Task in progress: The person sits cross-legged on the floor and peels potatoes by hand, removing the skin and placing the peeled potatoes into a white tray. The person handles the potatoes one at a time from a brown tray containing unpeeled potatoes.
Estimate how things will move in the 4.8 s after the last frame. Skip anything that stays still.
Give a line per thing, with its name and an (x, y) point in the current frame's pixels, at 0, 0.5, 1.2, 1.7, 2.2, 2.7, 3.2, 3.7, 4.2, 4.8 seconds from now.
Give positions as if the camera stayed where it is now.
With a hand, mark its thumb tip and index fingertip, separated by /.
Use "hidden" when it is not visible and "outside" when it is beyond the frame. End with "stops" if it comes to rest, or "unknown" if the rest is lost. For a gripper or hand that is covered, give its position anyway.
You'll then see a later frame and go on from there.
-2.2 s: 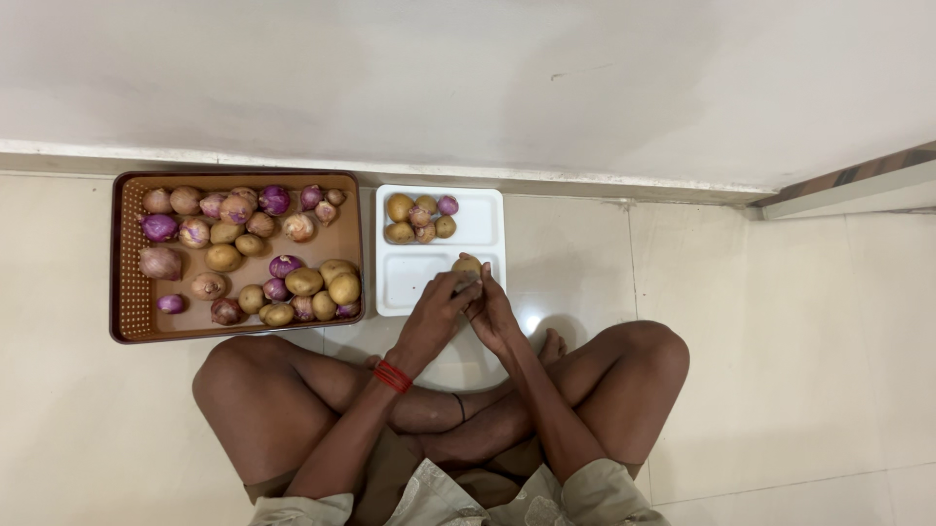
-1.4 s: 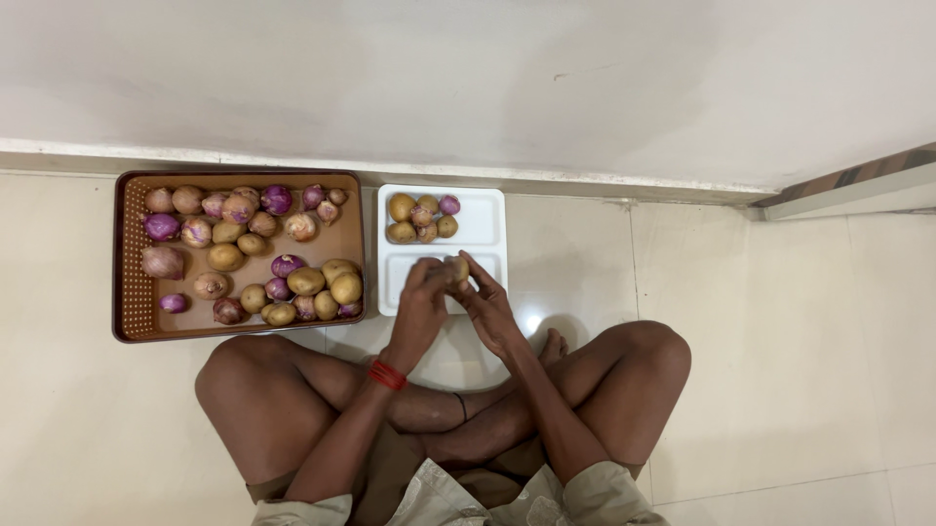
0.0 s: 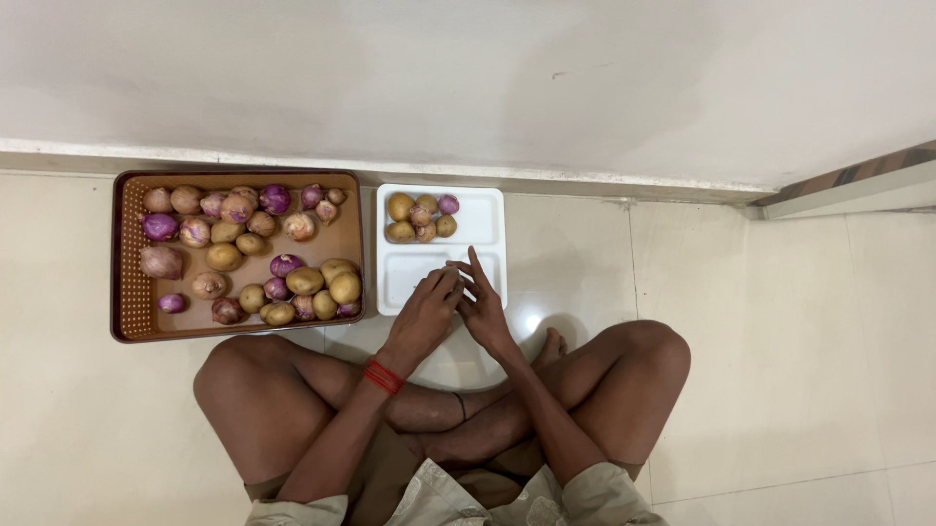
left hand: (445, 309)/(459, 284) (439, 280)/(456, 267) (437, 285)/(454, 269) (432, 281)/(445, 260) (441, 286)/(457, 269) (433, 275)/(444, 259) (429, 284)/(445, 262) (444, 312)/(463, 281) (431, 274)/(441, 257) (453, 293)/(461, 278)
right hand: (455, 300)/(470, 245) (474, 271)/(462, 253) (459, 285)/(458, 254) (449, 293)/(448, 261) (474, 272)/(457, 259) (452, 292)/(452, 260) (448, 296)/(452, 260) (455, 298)/(471, 246) (467, 279)/(465, 252) (491, 266)/(468, 256)

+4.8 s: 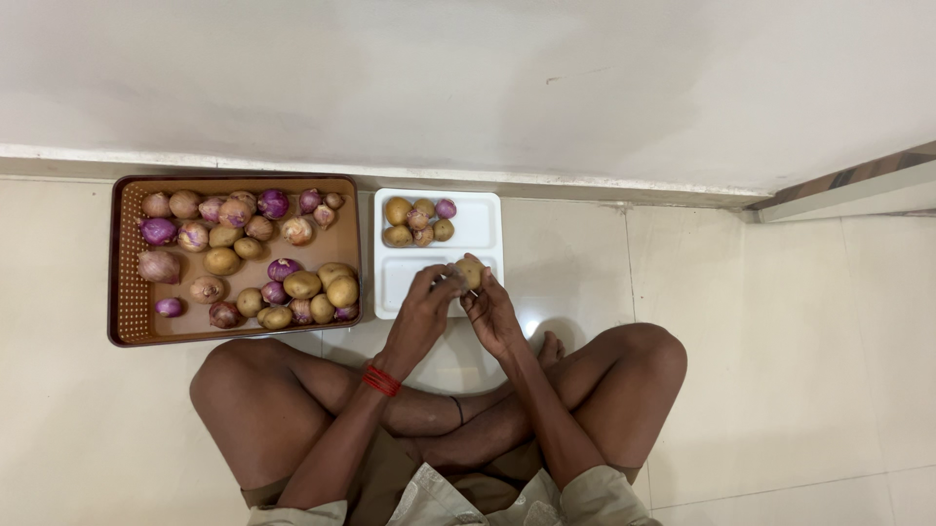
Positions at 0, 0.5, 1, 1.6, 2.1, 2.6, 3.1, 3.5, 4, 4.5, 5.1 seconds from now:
yellow-brown potato: (468, 273) (466, 279) (460, 283) (459, 283) (462, 280) (468, 279) (470, 280) (465, 281) (458, 277) (456, 281) (452, 283)
left hand: (453, 296)/(460, 280) (444, 298)/(465, 279) (443, 295)/(458, 271) (439, 290)/(456, 269) (446, 297)/(464, 277) (451, 315)/(470, 291) (461, 318)/(477, 292) (444, 284)/(456, 266) (442, 305)/(464, 276) (441, 307)/(462, 278) (441, 269)/(450, 261)
right hand: (490, 269)/(467, 259) (485, 268)/(460, 265) (480, 271)/(453, 264) (476, 275)/(458, 259) (480, 274)/(460, 261) (491, 269)/(463, 266) (496, 271)/(471, 272) (483, 272)/(459, 264) (461, 289)/(459, 261) (453, 301)/(475, 250) (453, 300)/(466, 255)

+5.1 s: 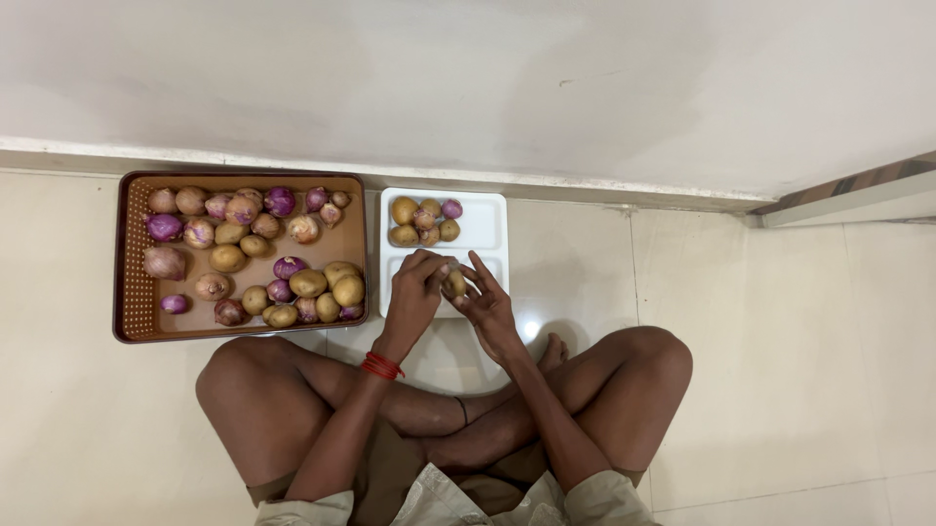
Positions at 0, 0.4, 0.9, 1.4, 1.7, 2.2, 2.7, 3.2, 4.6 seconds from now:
yellow-brown potato: (455, 282) (470, 271) (464, 271) (459, 276) (459, 278) (465, 272) (466, 277) stops
left hand: (445, 267)/(453, 260) (447, 295)/(467, 280) (450, 301)/(469, 278) (443, 289)/(459, 274) (451, 303)/(470, 285) (438, 281)/(452, 265) (447, 293)/(464, 274) (451, 297)/(468, 281) (443, 301)/(461, 279)
right hand: (456, 299)/(469, 254) (488, 271)/(476, 254) (469, 283)/(470, 253) (462, 292)/(463, 263) (461, 297)/(462, 264) (485, 273)/(470, 255) stops

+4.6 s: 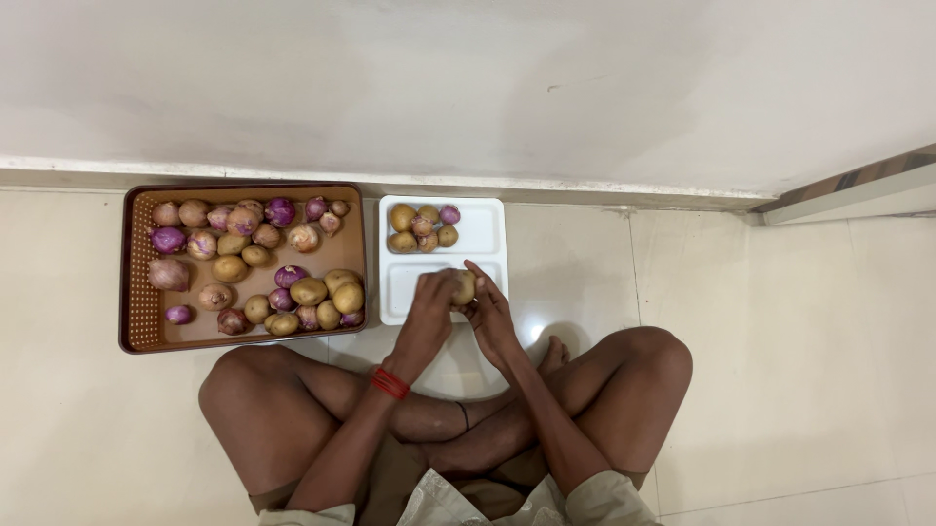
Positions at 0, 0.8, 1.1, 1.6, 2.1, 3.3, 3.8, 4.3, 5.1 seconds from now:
small grey-brown cloth: (450, 281) (448, 288) (455, 284) (447, 287) (467, 291) (451, 282) (458, 283) (459, 287) (447, 282)
left hand: (441, 306)/(459, 284) (441, 294)/(455, 278) (447, 315)/(466, 293) (441, 297)/(454, 281) (450, 323)/(477, 299) (443, 298)/(460, 276) (449, 311)/(470, 294) (449, 315)/(471, 292) (436, 292)/(449, 272)

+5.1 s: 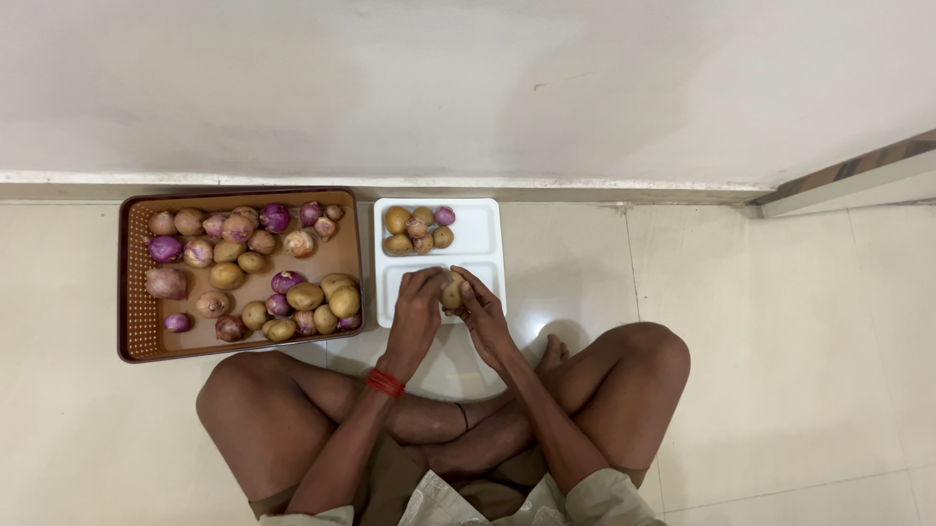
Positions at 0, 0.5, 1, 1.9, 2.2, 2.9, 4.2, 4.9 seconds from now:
left hand: (432, 294)/(444, 273) (433, 300)/(450, 277) (436, 300)/(451, 281) (441, 292)/(452, 275) (445, 307)/(464, 294) (440, 281)/(446, 270) (433, 289)/(420, 285) (444, 301)/(454, 273)
right hand: (465, 284)/(450, 270) (468, 283)/(451, 272) (473, 283)/(460, 268) (473, 283)/(456, 273) (474, 283)/(465, 267) (468, 288)/(453, 273) (486, 272)/(459, 272) (472, 280)/(453, 272)

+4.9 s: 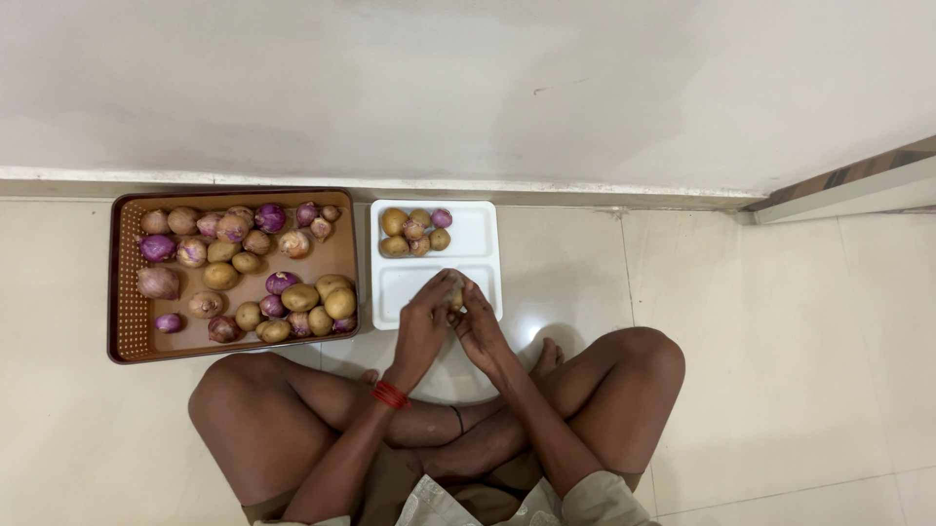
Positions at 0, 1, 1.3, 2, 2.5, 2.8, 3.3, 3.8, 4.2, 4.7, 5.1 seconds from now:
yellow-brown potato: (456, 294) (467, 293) (464, 288) (455, 295) (456, 292) (455, 293) (472, 281) (469, 289) (452, 286) (456, 287) (471, 287)
small grey-brown cloth: (449, 283) (463, 286) (472, 294) (449, 282) (448, 280) (450, 279) (444, 296) (421, 291) (436, 297) (437, 303) (434, 295)
left hand: (442, 303)/(453, 276) (453, 317)/(471, 284) (459, 322)/(477, 294) (440, 299)/(452, 274) (437, 305)/(456, 278) (436, 298)/(452, 275) (440, 302)/(450, 283) (420, 282)/(420, 273) (429, 283)/(438, 279) (427, 291)/(434, 291) (423, 283)/(431, 280)
right hand: (470, 283)/(451, 274) (480, 282)/(464, 285) (485, 281)/(469, 285) (467, 287)/(450, 274) (467, 290)/(460, 272) (463, 292)/(453, 272) (497, 274)/(466, 274) (492, 272)/(463, 274) (459, 294)/(459, 276) (466, 303)/(461, 285) (475, 299)/(479, 278)

